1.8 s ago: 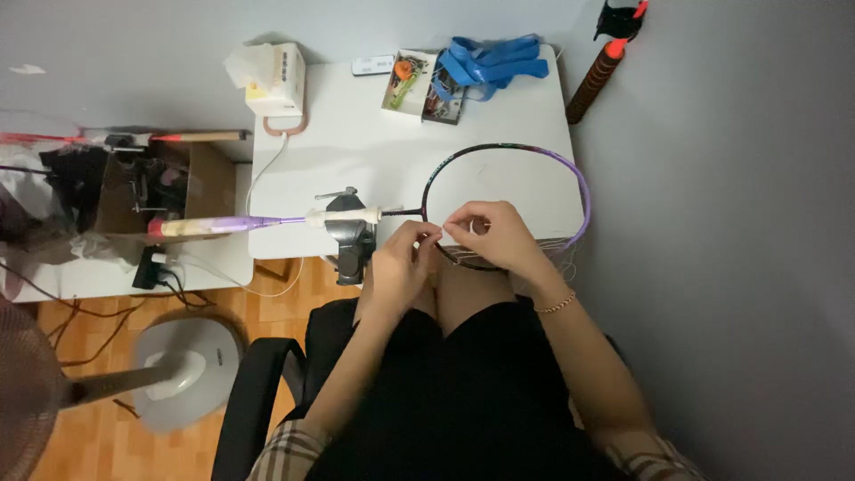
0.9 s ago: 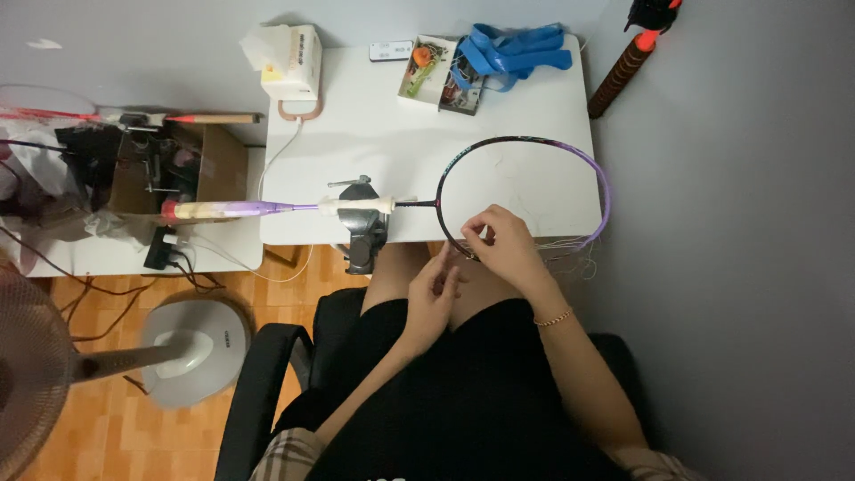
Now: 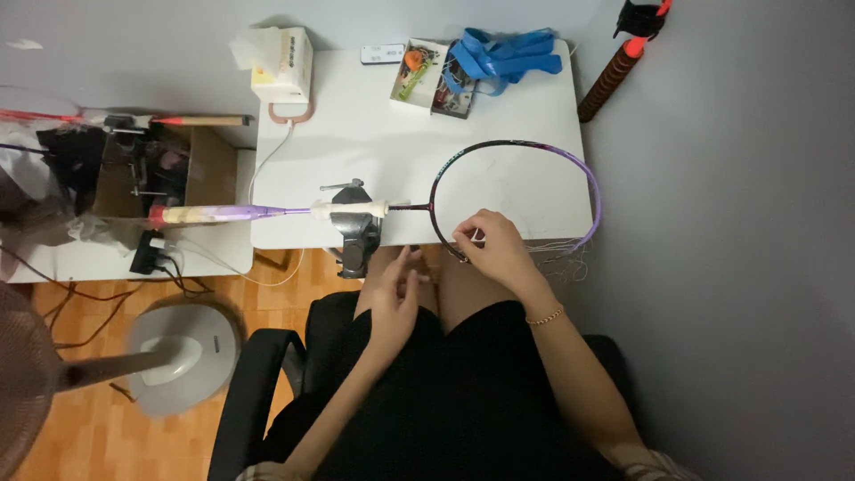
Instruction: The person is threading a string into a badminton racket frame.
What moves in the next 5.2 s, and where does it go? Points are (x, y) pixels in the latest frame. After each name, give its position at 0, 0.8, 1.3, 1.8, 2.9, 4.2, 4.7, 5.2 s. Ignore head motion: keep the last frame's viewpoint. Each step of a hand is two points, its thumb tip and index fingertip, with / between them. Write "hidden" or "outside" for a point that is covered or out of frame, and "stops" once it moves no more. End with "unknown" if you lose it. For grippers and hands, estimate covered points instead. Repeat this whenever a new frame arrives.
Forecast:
thin white racket string: (545, 249) (546, 247) (543, 248) (542, 248) (511, 247) (541, 247) (543, 242) (496, 252)
left hand: (418, 278)/(409, 245) (433, 260)/(434, 241) (442, 256)/(439, 246) (441, 250)/(441, 249) (313, 250)/(309, 234) (252, 16)/(289, 32) (257, 75)/(274, 92) (340, 44)/(362, 30)
right hand: (455, 235)/(459, 235) (455, 237)/(460, 235) (456, 237)/(459, 239) (452, 241)/(449, 239) (319, 380)/(316, 379) (403, 155)/(414, 173) (390, 181)/(406, 149) outside

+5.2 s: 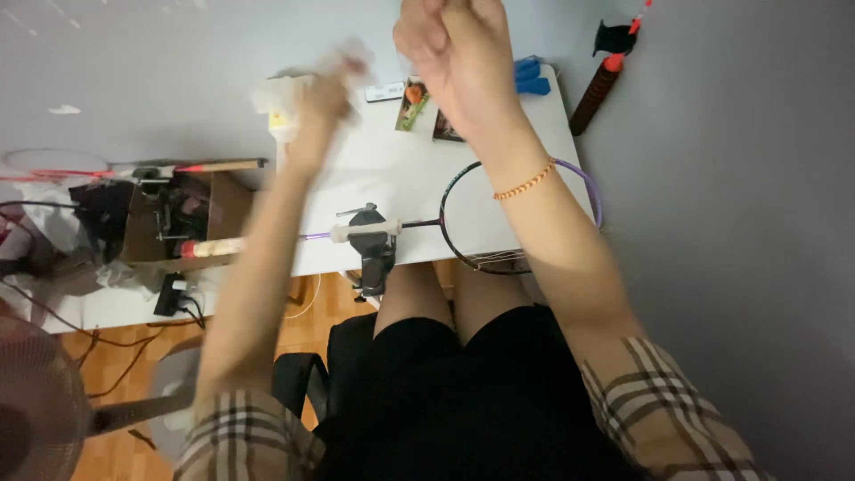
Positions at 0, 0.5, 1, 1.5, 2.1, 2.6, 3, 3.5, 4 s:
thin white racket string: (497, 259) (494, 261) (541, 252) (532, 258) (548, 252) (552, 254) (526, 255) stops
left hand: (344, 89)/(363, 76) (367, 132)/(377, 147) (346, 133)/(359, 151) (195, 71)/(227, 97) (281, 66)/(304, 77) (421, 237)/(423, 252) (419, 232)/(416, 249) (405, 229)/(404, 250) (397, 237)/(397, 258)
right hand: outside/(440, 27) (430, 229)/(431, 240) (432, 243)/(441, 250) (399, 222)/(402, 191) (384, 128)/(378, 147) (403, 187)/(401, 158) (590, 240)/(579, 238) (739, 216)/(739, 230) (592, 246)/(595, 237)

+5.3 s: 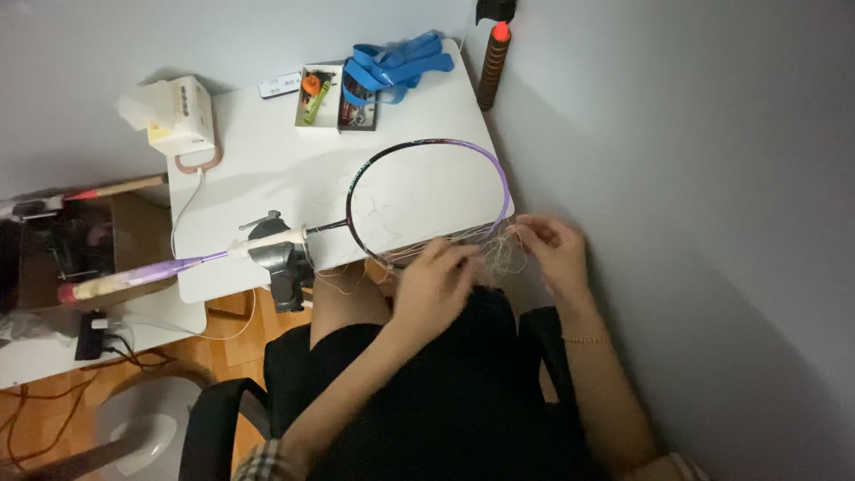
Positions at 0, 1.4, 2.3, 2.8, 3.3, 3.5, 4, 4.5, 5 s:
thin white racket string: (492, 246) (509, 257) (512, 257) (510, 260) stops
left hand: (475, 264)/(476, 247) (519, 261)/(511, 245) (506, 259)/(501, 248) stops
right hand: (519, 229)/(518, 220) (527, 244)/(516, 247) (524, 253)/(531, 237) (524, 255)/(524, 242) (524, 248)/(520, 242) (516, 248)/(514, 243) (524, 250)/(521, 242) (516, 254)/(519, 248) (516, 253)/(516, 245)

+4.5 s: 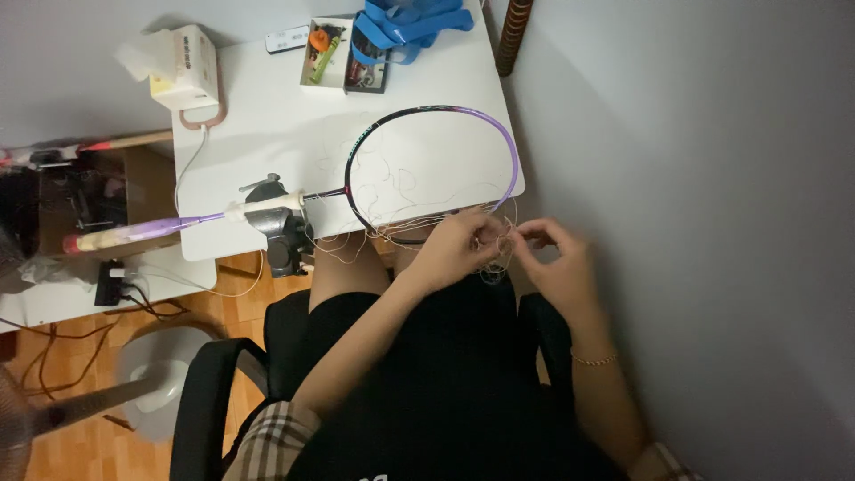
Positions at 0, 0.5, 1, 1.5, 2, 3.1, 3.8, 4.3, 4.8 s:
thin white racket string: (502, 246) (501, 245) (501, 245) (499, 248) (492, 242) (496, 244) (447, 221) (430, 233) (403, 258)
left hand: (500, 247)/(502, 234) (500, 246)/(498, 236) (502, 248)/(499, 236) (498, 246)/(499, 236) (497, 233)/(499, 234) (490, 254)/(486, 246) (402, 267)/(405, 256) (349, 243)/(356, 252) outside
right hand: (512, 239)/(516, 232) (511, 238)/(513, 229) (514, 237)/(515, 231) (511, 240)/(510, 231) (495, 238)/(503, 238) (520, 231)/(511, 227) (529, 226)/(539, 218) (448, 261)/(456, 237) (296, 254)/(309, 185)

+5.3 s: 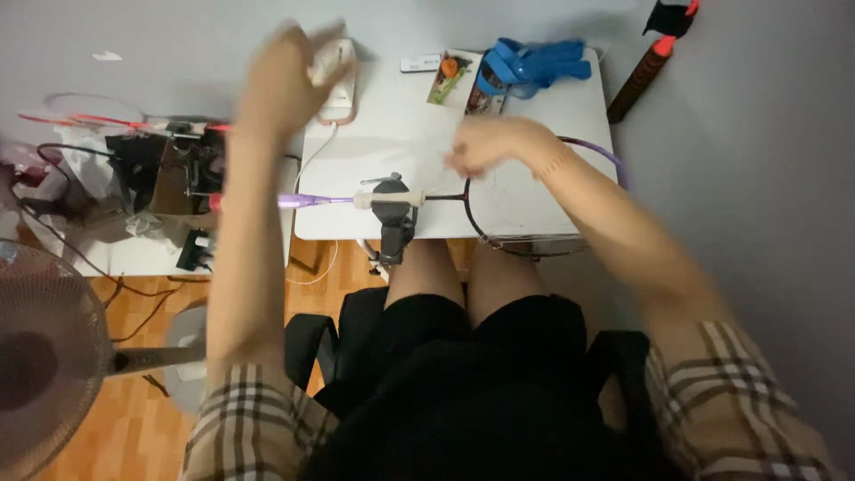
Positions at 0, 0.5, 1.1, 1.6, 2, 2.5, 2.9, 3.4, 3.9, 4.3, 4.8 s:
thin white racket string: (528, 242) (520, 246) (522, 243) (519, 247) (525, 253) (532, 246) (520, 253) (572, 247) (549, 252) (558, 245) (549, 248)
left hand: (352, 65)/(327, 46) (458, 243)/(452, 243) (408, 184)/(416, 197) (417, 146)/(419, 137) (293, 45)/(309, 67) (465, 229)/(478, 225) (331, 54)/(356, 70) (435, 234)/(448, 233) (434, 248)/(429, 265) (427, 245)/(425, 262) (363, 252)/(372, 256)
right hand: (449, 167)/(474, 178) (480, 226)/(490, 224) (441, 183)/(444, 163) (454, 46)/(459, 57) (444, 218)/(450, 207) outside/(478, 17) (447, 192)/(453, 210) (410, 203)/(402, 198) (628, 260)/(615, 268) (742, 290)/(742, 296) (627, 238)/(646, 226)

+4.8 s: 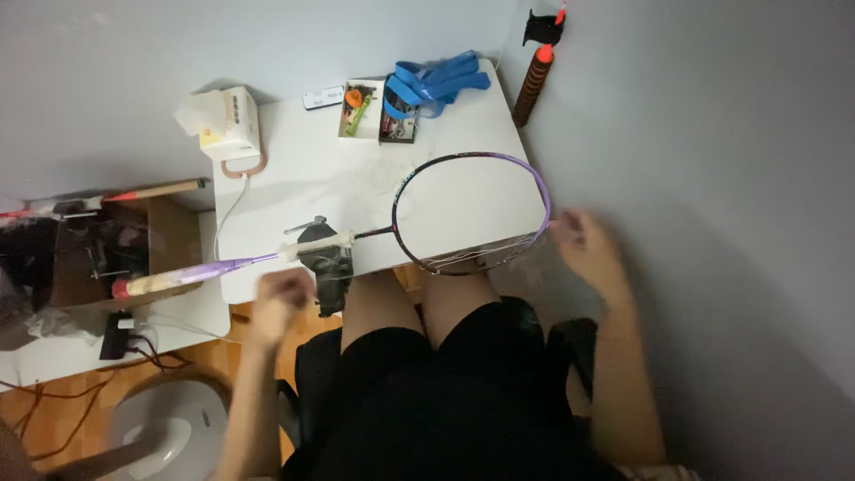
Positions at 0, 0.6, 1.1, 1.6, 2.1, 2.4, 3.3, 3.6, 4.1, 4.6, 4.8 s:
thin white racket string: (481, 253) (510, 249) (450, 266) (507, 245) (478, 246) (478, 251) (503, 246) (461, 259) (448, 265) (490, 251) (447, 266)
left hand: (298, 297)/(308, 299) (62, 24)/(115, 65) (414, 259)/(419, 263) (285, 158)/(294, 177) (259, 174)/(266, 193) (261, 184)/(269, 201) (259, 118)/(260, 86) (397, 262)/(406, 259) (295, 206)/(308, 191) (94, 125)/(135, 150) (291, 214)/(301, 211)
right hand: (549, 228)/(565, 212) (396, 258)/(401, 211) (385, 55)/(401, 45) (394, 248)/(391, 256) (553, 221)/(542, 221) (614, 253)/(618, 259) (337, 160)/(338, 176) (397, 115)/(384, 110) (404, 130)/(403, 134) (387, 259)/(387, 263) (409, 134)/(410, 155)

